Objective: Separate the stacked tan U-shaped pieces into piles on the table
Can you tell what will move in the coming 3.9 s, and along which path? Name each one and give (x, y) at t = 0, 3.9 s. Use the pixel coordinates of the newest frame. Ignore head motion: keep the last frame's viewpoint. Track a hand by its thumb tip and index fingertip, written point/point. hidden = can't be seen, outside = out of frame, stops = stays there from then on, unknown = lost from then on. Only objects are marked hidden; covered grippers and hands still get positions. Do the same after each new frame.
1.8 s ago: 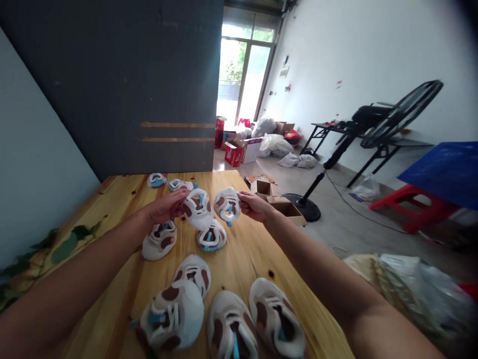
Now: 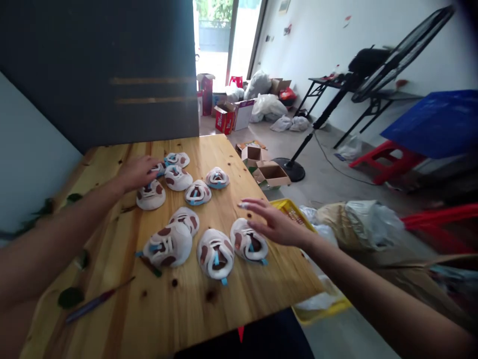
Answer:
white and tan shoe upper: (217, 178) (238, 194)
right hand: (245, 221)/(235, 209) (213, 209)/(208, 184)

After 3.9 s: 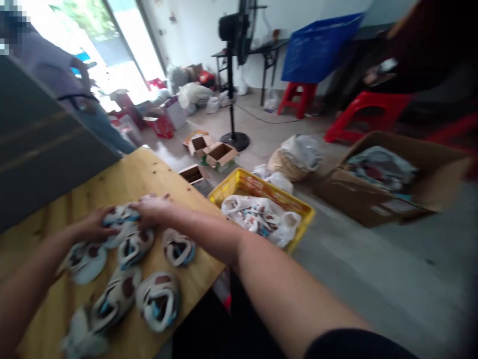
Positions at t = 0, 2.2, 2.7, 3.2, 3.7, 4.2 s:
white and tan shoe upper: hidden (125, 234) (127, 233) (130, 232) (135, 229) (108, 223)
white and tan shoe upper: (152, 205) (143, 240) (160, 236) (160, 234) (146, 248) (151, 216)
white and tan shoe upper: hidden (103, 222) (102, 222) (102, 222) (102, 222) (78, 229)
white and tan shoe upper: (135, 244) (135, 244) (141, 245) (148, 247) hidden hidden
white and tan shoe upper: (179, 246) (179, 246) (179, 246) (169, 265) (163, 260) (170, 228)
right hand: (137, 233)/(124, 210) (160, 254)/(147, 225) (178, 283)/(147, 260) (177, 279)/(146, 260) (171, 269)/(142, 259) (155, 220)/(157, 194)

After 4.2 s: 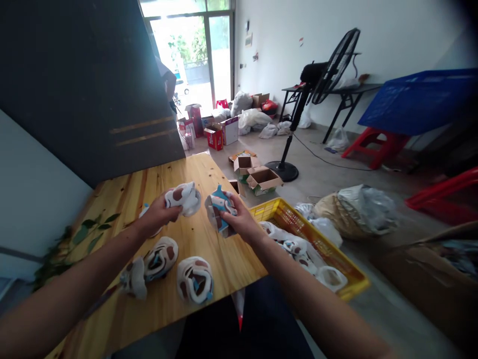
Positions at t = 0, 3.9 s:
white and tan shoe upper: (134, 278) (147, 273)
left hand: (185, 208)/(185, 192) (149, 295)/(147, 267)
right hand: (220, 212)/(222, 193) (217, 196)/(209, 201)

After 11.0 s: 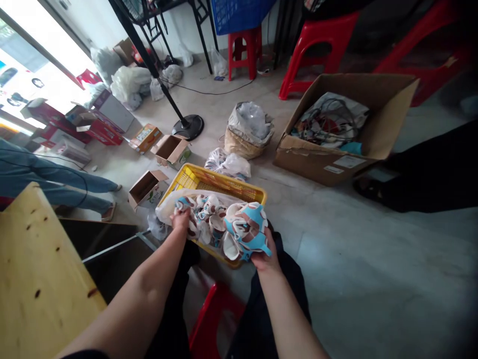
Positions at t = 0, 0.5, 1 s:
white and tan shoe upper: (245, 230) (240, 236) (219, 220)
right hand: (257, 221)/(250, 215) (251, 225)/(246, 220) (200, 220)/(201, 216)

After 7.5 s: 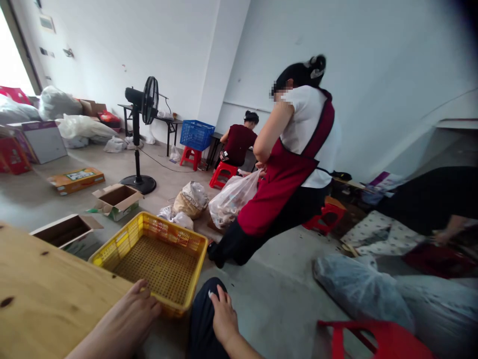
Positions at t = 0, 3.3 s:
yellow plastic crate: (152, 261) (159, 221)
right hand: (219, 306)/(208, 295) (181, 224)/(182, 223)

